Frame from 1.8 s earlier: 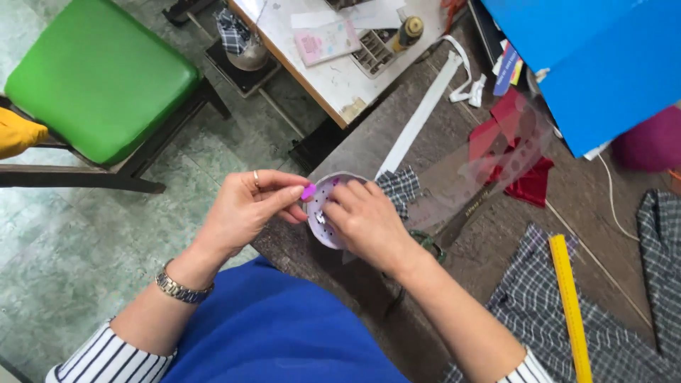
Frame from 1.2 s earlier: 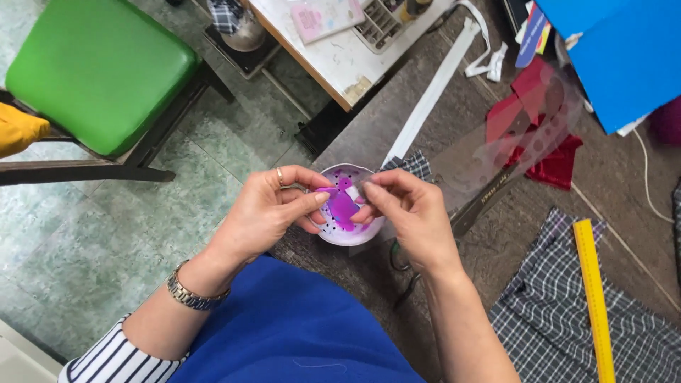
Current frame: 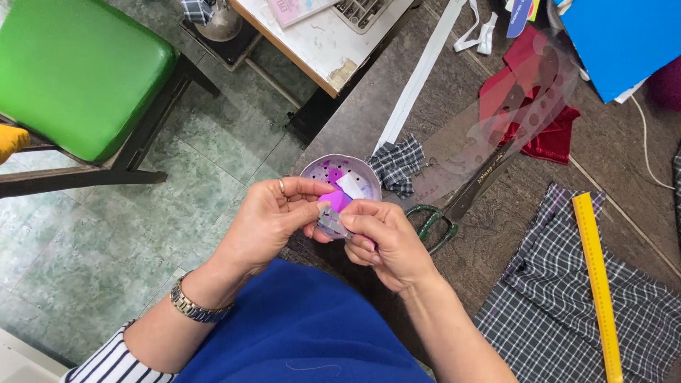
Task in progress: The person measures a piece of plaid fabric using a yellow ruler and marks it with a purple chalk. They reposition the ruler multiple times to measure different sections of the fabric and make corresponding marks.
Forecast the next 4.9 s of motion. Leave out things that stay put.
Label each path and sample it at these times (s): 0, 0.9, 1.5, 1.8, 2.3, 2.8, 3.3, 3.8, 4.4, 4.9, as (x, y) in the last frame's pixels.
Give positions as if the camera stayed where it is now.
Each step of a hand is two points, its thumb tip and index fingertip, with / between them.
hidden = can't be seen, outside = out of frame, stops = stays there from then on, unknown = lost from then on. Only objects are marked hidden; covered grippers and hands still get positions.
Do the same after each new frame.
purple tailor's chalk: (327, 200) (325, 206) (329, 204) (329, 203) (328, 203) (328, 202) (325, 204) (330, 203) (328, 205) (332, 214)
small metal razor blade: (332, 221) (339, 211) (335, 217) (330, 223) (334, 216) (330, 223) (345, 204) (333, 221) (338, 211) (345, 200)
left hand: (331, 205)/(335, 193) (330, 215)/(333, 201) (329, 214)/(333, 201) (328, 210)/(332, 197) (328, 215)/(333, 201) (328, 211)/(334, 197) (328, 212)/(333, 198) (328, 215)/(333, 201) (331, 215)/(335, 202) (331, 221)/(337, 209)
right hand: (341, 220)/(338, 225) (352, 206)/(349, 212) (349, 211)/(346, 216) (342, 220)/(337, 224) (345, 218)/(339, 223) (345, 222)/(342, 228) (358, 205)/(355, 210) (345, 220)/(341, 226) (352, 207)/(350, 213) (358, 200)/(357, 204)

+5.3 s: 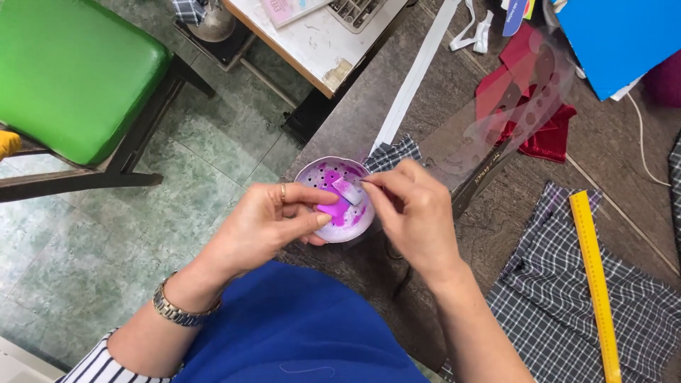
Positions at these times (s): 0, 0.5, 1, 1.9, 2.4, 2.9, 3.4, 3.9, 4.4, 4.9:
purple tailor's chalk: (327, 210) (325, 187) (323, 187) (324, 184) (326, 183) (386, 223) outside outside outside outside
small metal razor blade: (359, 182) (344, 185) (336, 186) (340, 180) hidden hidden hidden hidden hidden hidden
yellow ruler: (597, 287) (597, 287) (597, 287) (597, 287) (597, 287) (597, 287) (597, 287) (596, 283) (592, 286) outside
left hand: (330, 220)/(339, 201) (318, 193)/(324, 183) (315, 192)/(323, 185) (315, 188)/(322, 183) (315, 190)/(322, 183) (367, 230)/(370, 208) outside (624, 364)/(643, 351) (638, 373)/(634, 362) outside
right hand: (366, 184)/(364, 180) (352, 193)/(353, 182) (346, 192)/(344, 186) (348, 188)/(341, 186) (345, 197)/(338, 197) (390, 236)/(390, 209) outside outside outside outside

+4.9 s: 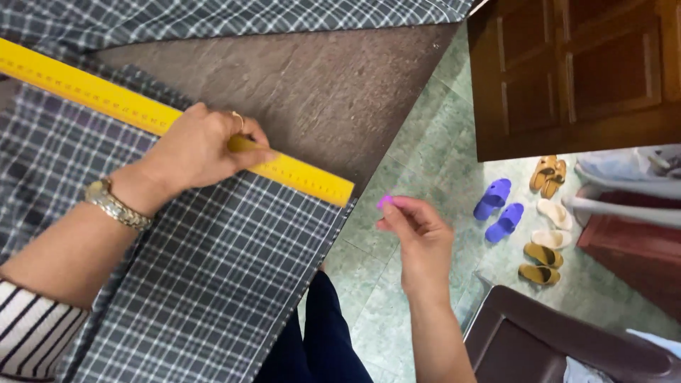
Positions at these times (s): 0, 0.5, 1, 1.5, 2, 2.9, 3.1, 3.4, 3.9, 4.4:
purple tailor's chalk: (385, 201) (370, 199) (358, 203) (355, 203) (353, 204) (332, 254) (338, 232) (302, 275) outside outside
yellow ruler: (133, 110) (155, 110) (155, 110) (156, 109) (155, 111) (89, 135) (26, 215) outside outside outside
left hand: (267, 163)/(263, 154) (281, 170)/(271, 157) (279, 168)/(269, 156) (279, 168)/(268, 156) (279, 168)/(265, 157) (234, 177)/(221, 166) (182, 235)/(165, 225) (143, 339)/(132, 321) outside outside
right hand: (384, 205)/(391, 197) (368, 202)/(372, 196) (358, 208)/(361, 199) (355, 209)/(356, 199) (353, 208)/(354, 201) (331, 258)/(328, 249) (338, 236)/(339, 229) (302, 277)/(304, 264) outside outside

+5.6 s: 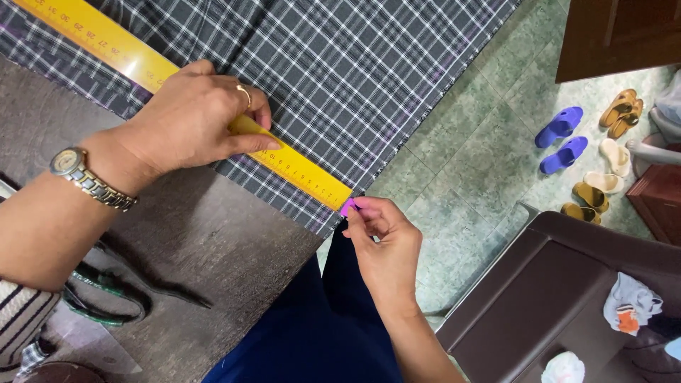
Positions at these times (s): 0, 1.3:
purple tailor's chalk: (348, 207) outside
yellow ruler: (149, 71) (271, 126)
left hand: (275, 153)/(259, 134) (339, 101)/(308, 82)
right hand: (348, 210)/(351, 203) outside

